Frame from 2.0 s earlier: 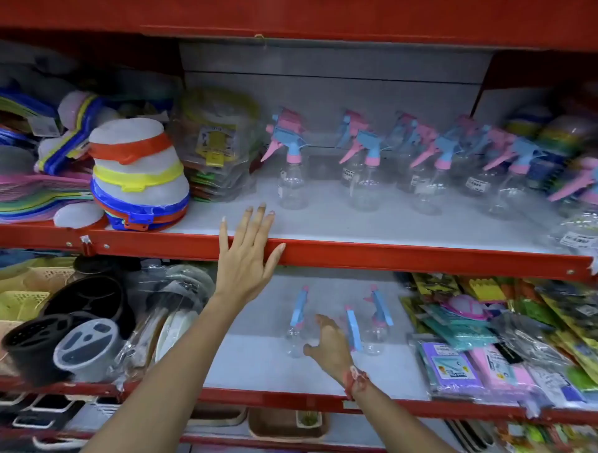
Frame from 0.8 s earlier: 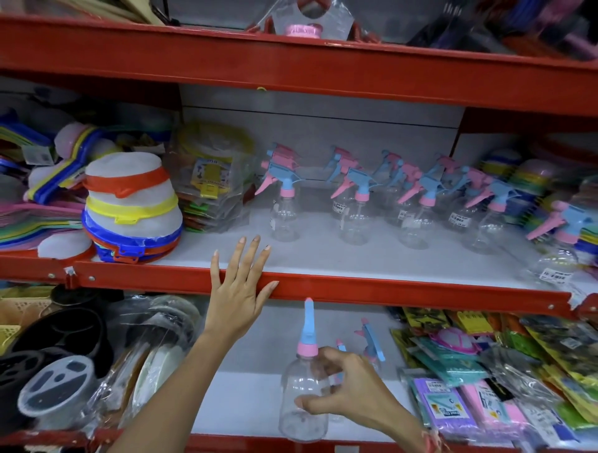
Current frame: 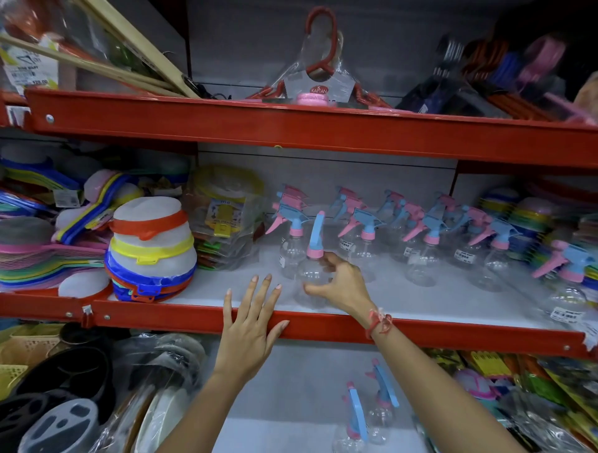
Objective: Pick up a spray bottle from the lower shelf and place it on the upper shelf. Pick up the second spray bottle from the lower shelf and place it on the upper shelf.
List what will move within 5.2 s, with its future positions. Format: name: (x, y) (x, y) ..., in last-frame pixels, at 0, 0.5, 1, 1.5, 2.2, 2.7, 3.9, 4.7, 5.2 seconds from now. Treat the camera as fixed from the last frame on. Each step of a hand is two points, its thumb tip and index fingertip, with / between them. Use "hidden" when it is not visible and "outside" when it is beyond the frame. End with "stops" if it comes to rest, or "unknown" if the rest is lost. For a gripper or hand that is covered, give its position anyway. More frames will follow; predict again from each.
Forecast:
clear spray bottle with blue and pink trigger: (351, 432) (351, 432) (351, 432) (351, 432) (351, 432) (364, 436) (390, 276) (388, 278) (385, 279)
left hand: (283, 319)/(275, 287) (283, 320)/(275, 286) (284, 321)/(275, 288) (283, 324)/(272, 292) (300, 329)/(287, 293) (302, 330)/(288, 295) (299, 334)/(285, 302) (321, 337)/(294, 295) (349, 339)/(332, 300)
right hand: (303, 286)/(313, 259) (291, 276)/(326, 259) (311, 285)/(311, 255) (312, 287)/(316, 255) (350, 445)/(375, 408) outside/(354, 427) (369, 289)/(389, 264) (381, 292)/(384, 258) (421, 335)/(429, 319)

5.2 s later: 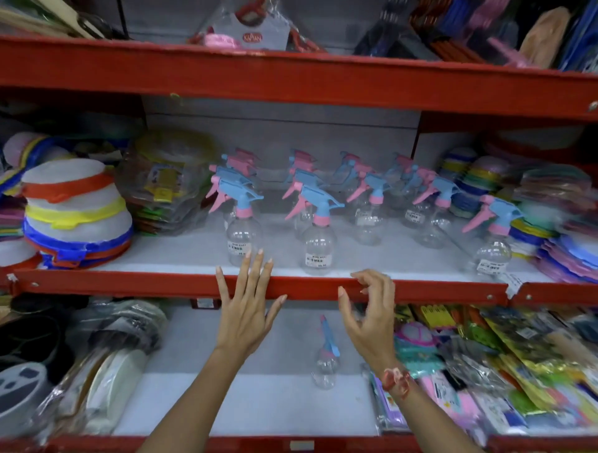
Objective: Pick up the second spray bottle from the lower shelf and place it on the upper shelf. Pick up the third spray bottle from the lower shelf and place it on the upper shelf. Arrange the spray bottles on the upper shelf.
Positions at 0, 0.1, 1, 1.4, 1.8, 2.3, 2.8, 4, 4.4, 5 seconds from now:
clear spray bottle with blue and pink trigger: (242, 229) (242, 229) (242, 229) (242, 229) (242, 229) (242, 229) (242, 229) (242, 229) (241, 230) (230, 230)
clear spray bottle with blue and pink trigger: (326, 359) (326, 359) (333, 367) (365, 351) (412, 251) (402, 235) stops
left hand: (282, 295)/(266, 259) (282, 294)/(266, 259) (285, 292)/(268, 257) (284, 291)/(268, 258) (283, 295)/(269, 262) (284, 291)/(268, 262) (284, 292)/(266, 263) (207, 231)/(217, 222) (205, 229)/(226, 221) (184, 227)/(208, 223)
right hand: (344, 288)/(354, 272) (336, 319)/(351, 299) (321, 388)/(331, 358) (357, 384)/(368, 337) (392, 272)/(417, 239) (388, 249)/(404, 229) (384, 250)/(412, 231) (252, 222)/(261, 222) (244, 220)/(253, 224) (238, 220)/(248, 220)

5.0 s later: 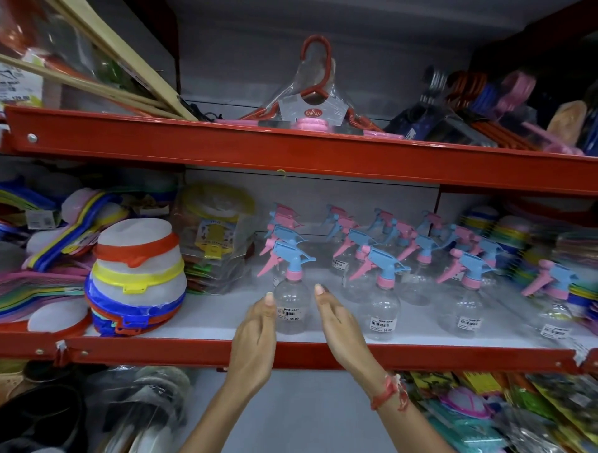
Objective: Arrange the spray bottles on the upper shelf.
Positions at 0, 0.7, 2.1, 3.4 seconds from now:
clear spray bottle with blue and pink trigger: (554, 310) (554, 310) (554, 310) (528, 307)
left hand: (268, 296)/(280, 288) (377, 293)/(379, 319) (470, 293)/(436, 300) (538, 297)/(541, 321)
right hand: (316, 287)/(312, 283) (411, 295)/(398, 321) (481, 293)/(462, 306) (562, 301)/(537, 307)

